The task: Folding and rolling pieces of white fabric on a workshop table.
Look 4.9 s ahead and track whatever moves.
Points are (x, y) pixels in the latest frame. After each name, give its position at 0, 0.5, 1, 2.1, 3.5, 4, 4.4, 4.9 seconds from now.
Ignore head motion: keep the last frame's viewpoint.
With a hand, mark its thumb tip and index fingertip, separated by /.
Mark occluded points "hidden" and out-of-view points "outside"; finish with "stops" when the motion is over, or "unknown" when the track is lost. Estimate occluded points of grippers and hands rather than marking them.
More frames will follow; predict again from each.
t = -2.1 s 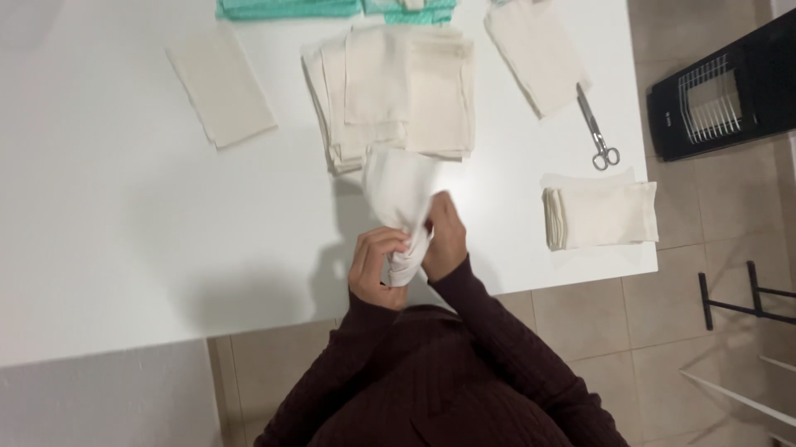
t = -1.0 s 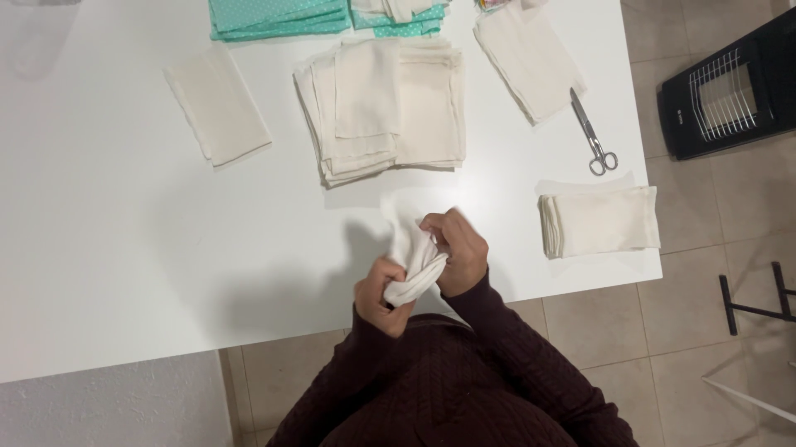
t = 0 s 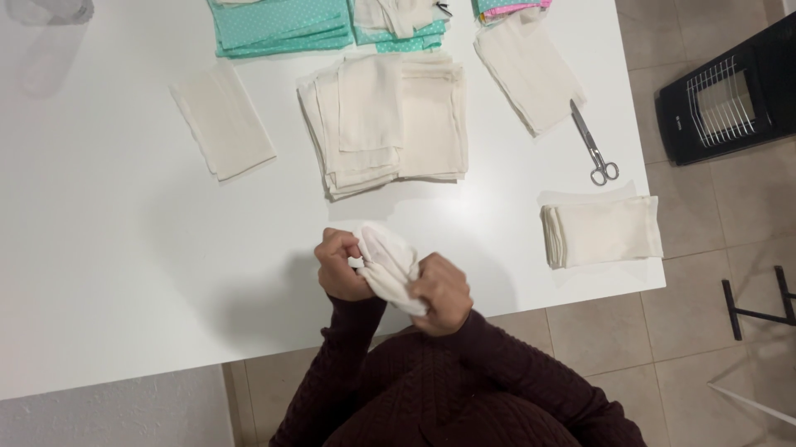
white fabric piece: (387, 264) (377, 267) (428, 269) (415, 280) (386, 264) (336, 278) (292, 281) (336, 261)
left hand: (369, 237)/(352, 237) (357, 242)/(349, 238) (433, 297)/(428, 288) (373, 295)/(401, 284) (358, 256)/(387, 251) (313, 288)/(324, 269) (297, 277)/(299, 263) (278, 259)/(307, 250)
right hand: (398, 279)/(407, 288) (376, 294)/(384, 294) (419, 237)/(425, 224) (443, 254)/(425, 288) (399, 279)/(406, 268) (335, 239)/(311, 233) (306, 266)/(301, 258) (364, 205)/(369, 220)

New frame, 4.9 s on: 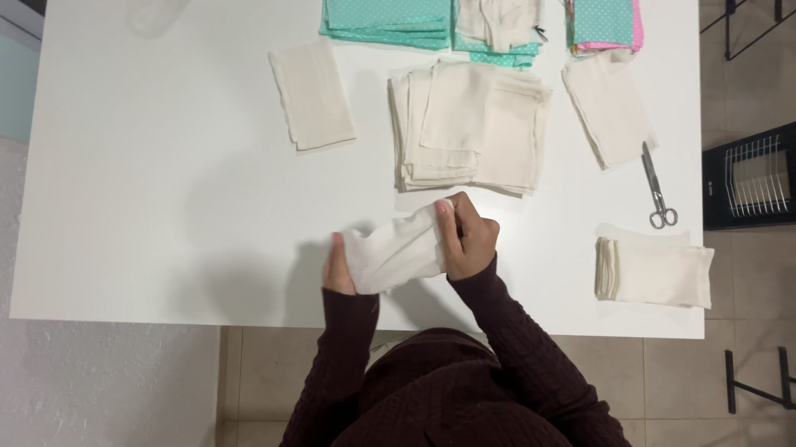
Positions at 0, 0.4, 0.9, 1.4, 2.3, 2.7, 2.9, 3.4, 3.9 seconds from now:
white fabric piece: (396, 250) (407, 242) (456, 264) (457, 263) (509, 301) (484, 279) (480, 281) stops
left hand: (338, 234)/(363, 232) (337, 238)/(346, 234) (408, 265)/(400, 259) (418, 243)/(415, 250) (458, 273)/(457, 279) (443, 262)/(450, 254) (470, 286)/(474, 271) (470, 295)/(473, 276) (468, 294)/(472, 275)
right hand: (441, 203)/(439, 217) (464, 232)/(466, 229) (515, 265)/(521, 254) (495, 249)/(499, 252) (570, 297)/(558, 299) (525, 266)/(530, 257) (482, 255)/(486, 247) (500, 240)/(506, 241) (489, 243)/(495, 244)

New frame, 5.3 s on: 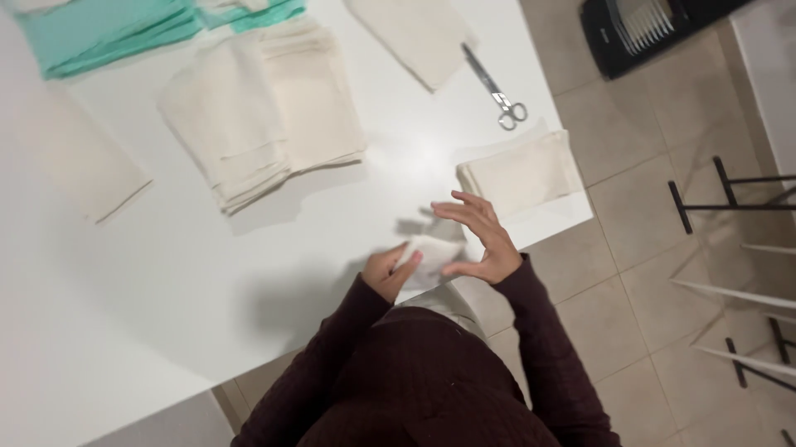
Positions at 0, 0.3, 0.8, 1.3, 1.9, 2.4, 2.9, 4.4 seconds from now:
white fabric piece: (430, 260) (495, 228) (527, 178) (518, 180) (516, 181) (516, 181) (514, 181) (509, 174)
left hand: (416, 255)/(419, 261) (457, 204)/(465, 199) (487, 188)/(477, 165) (479, 193)/(470, 168) (477, 193)/(471, 168) (475, 193)/(468, 168) (472, 193)/(465, 168) (473, 198)/(451, 172)
right hand: (434, 272)/(434, 218) (528, 240)/(531, 223) (563, 165)/(582, 143) (527, 159)/(535, 158) (523, 158)/(532, 159) (533, 157)/(542, 158) (534, 152)/(539, 154) (570, 142)/(565, 146)

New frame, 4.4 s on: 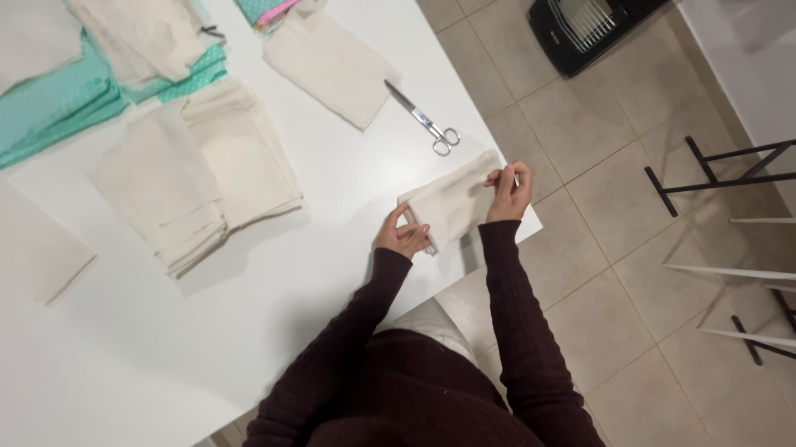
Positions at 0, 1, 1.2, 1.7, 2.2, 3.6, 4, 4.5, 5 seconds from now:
white fabric piece: (454, 200) (467, 214) stops
white fabric piece: (154, 169) (154, 169) (154, 169) (148, 189) (326, 268) (280, 302) (298, 314) (263, 310) (256, 334)
left hand: (420, 228)/(400, 203) (239, 316)/(200, 297) (163, 346)/(116, 337) (192, 344)/(134, 335) (294, 304)/(298, 289) (270, 308)/(255, 317) (298, 328)/(279, 328) (239, 292)/(204, 293) (247, 301)/(241, 289)
right hand: (507, 164)/(503, 168) (253, 231)/(246, 227) (229, 215)/(217, 212) (169, 211)/(164, 203) (351, 242)/(355, 227) (300, 316)/(294, 297) (294, 294)/(306, 304) (255, 360)/(277, 374) (235, 396)/(263, 407)

